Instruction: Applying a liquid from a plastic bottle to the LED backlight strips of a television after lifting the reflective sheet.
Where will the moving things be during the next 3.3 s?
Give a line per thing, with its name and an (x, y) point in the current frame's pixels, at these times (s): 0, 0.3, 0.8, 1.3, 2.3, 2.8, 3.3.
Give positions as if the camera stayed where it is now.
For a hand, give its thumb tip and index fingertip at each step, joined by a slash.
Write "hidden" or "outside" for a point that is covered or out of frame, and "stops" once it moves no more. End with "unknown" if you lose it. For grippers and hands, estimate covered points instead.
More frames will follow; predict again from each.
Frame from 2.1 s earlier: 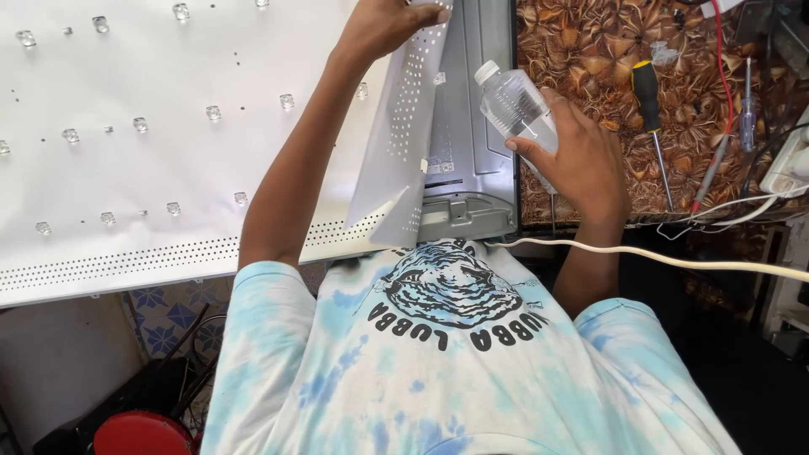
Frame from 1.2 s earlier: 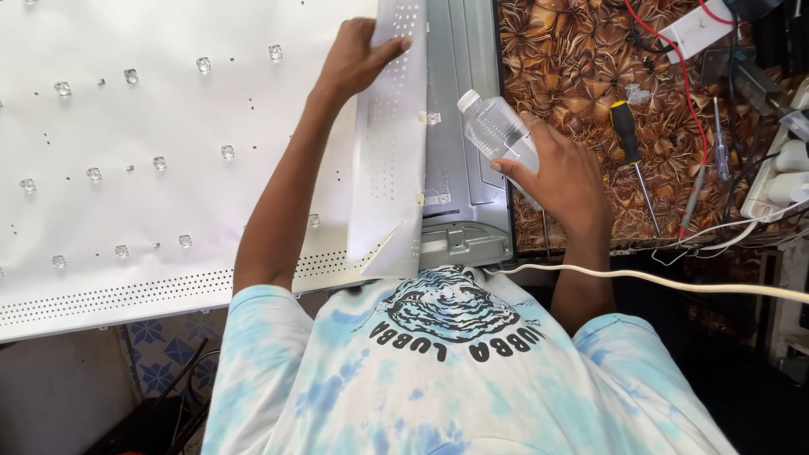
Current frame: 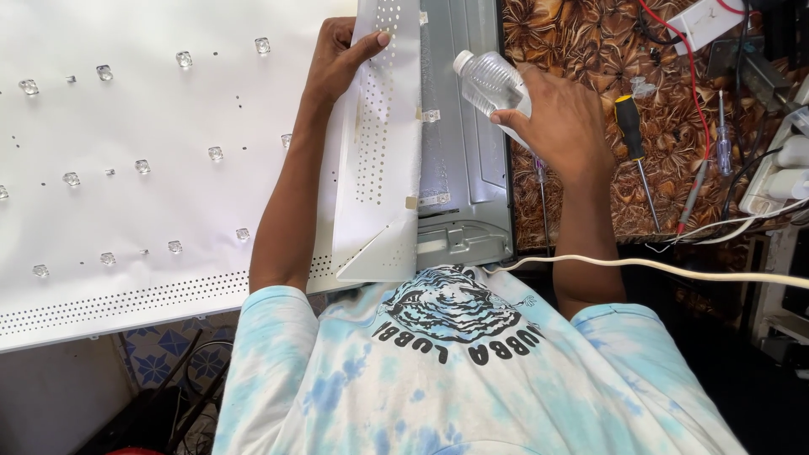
clear plastic bottle with white cap: (498, 91) (497, 88) (504, 74) (502, 75) (495, 88) (496, 89) (494, 102)
right hand: (491, 115)/(521, 72) (489, 114)/(522, 70) (492, 99)/(527, 56) (492, 100)/(526, 58) (488, 113)/(517, 71) (488, 115)/(518, 72) (487, 120)/(515, 78)

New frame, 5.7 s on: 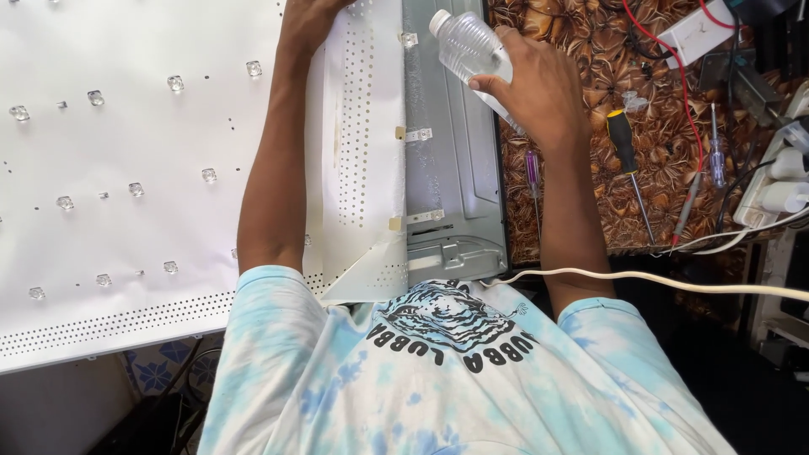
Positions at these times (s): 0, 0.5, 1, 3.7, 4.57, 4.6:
clear plastic bottle with white cap: (478, 58) (485, 52) (484, 49) (476, 39) (480, 37) (481, 35)
right hand: (469, 82)/(500, 32) (476, 79)/(511, 36) (476, 77)/(511, 35) (467, 58)/(501, 16) (470, 57)/(509, 16) (471, 57)/(510, 17)

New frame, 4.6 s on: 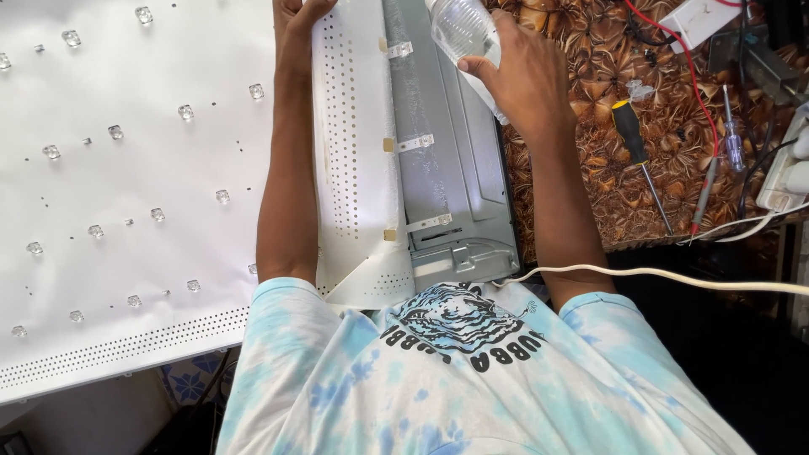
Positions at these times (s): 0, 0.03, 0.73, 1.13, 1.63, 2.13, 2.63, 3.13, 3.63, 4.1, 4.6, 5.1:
clear plastic bottle with white cap: (468, 42) (468, 40) (467, 41) (468, 40) (467, 40) (453, 23) (448, 29) (436, 52) (431, 51) (432, 54) (430, 90) (427, 75)
white perforated reflective sheet: (217, 193) (217, 193) (218, 196) (219, 196) (221, 187) (219, 189) (217, 195) (207, 195) (197, 195) (195, 205) (198, 212) (200, 217)
left hand: outside outside/(307, 4) outside/(298, 15) outside/(298, 28) outside/(298, 28) (314, 5)/(286, 34) (311, 9)/(284, 39) (301, 25)/(260, 56) (283, 29)/(249, 61) (271, 31)/(232, 61) unknown
right hand: (459, 62)/(495, 19) (460, 62)/(495, 20) (460, 62)/(495, 25) (458, 58)/(496, 19) (459, 64)/(496, 32) (445, 51)/(489, 2) (440, 51)/(481, 15) (434, 65)/(462, 33) (423, 63)/(454, 35) (423, 66)/(456, 35) (412, 70)/(438, 30) (409, 63)/(442, 24)

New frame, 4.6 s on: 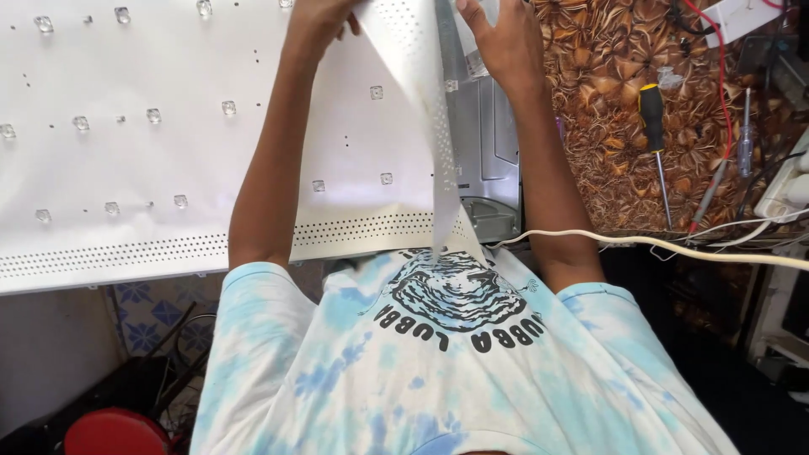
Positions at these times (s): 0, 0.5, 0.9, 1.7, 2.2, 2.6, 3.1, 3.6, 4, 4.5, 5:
clear plastic bottle with white cap: (470, 28) (469, 13) (475, 2) (475, 7) (475, 7) (466, 1) outside outside stops
white perforated reflective sheet: (205, 107) (206, 116) (206, 122) (205, 123) (206, 124) (199, 123) (197, 118) (201, 105) (205, 104) (206, 103) (194, 102)
right hand: outside outside outside outside outside (454, 4)/outside outside outside outside outside outside

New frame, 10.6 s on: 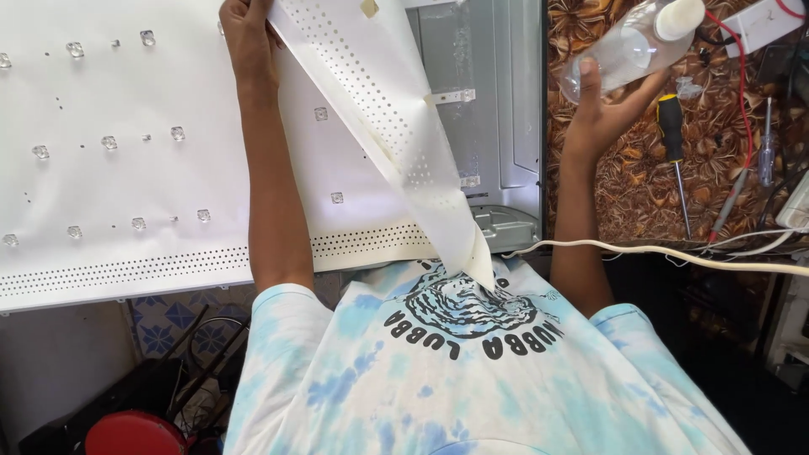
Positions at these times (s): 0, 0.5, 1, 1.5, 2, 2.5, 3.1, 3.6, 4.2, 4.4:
clear plastic bottle with white cap: (629, 51) (637, 149) (637, 149) (637, 149) hidden hidden hidden hidden hidden hidden
white perforated reflective sheet: (227, 144) (235, 154) (243, 165) (251, 176) (253, 189) (239, 193) (240, 199) (267, 202) (264, 202) (259, 205)
right hand: (588, 62)/(668, 58) (621, 127)/(676, 121) (404, 232)/(403, 177) (470, 199)/(465, 175) (475, 207)/(470, 197) (475, 208)/(470, 201) (425, 264)/(415, 219) (398, 265)/(383, 226) (422, 258)/(414, 226) (422, 256)/(425, 235)

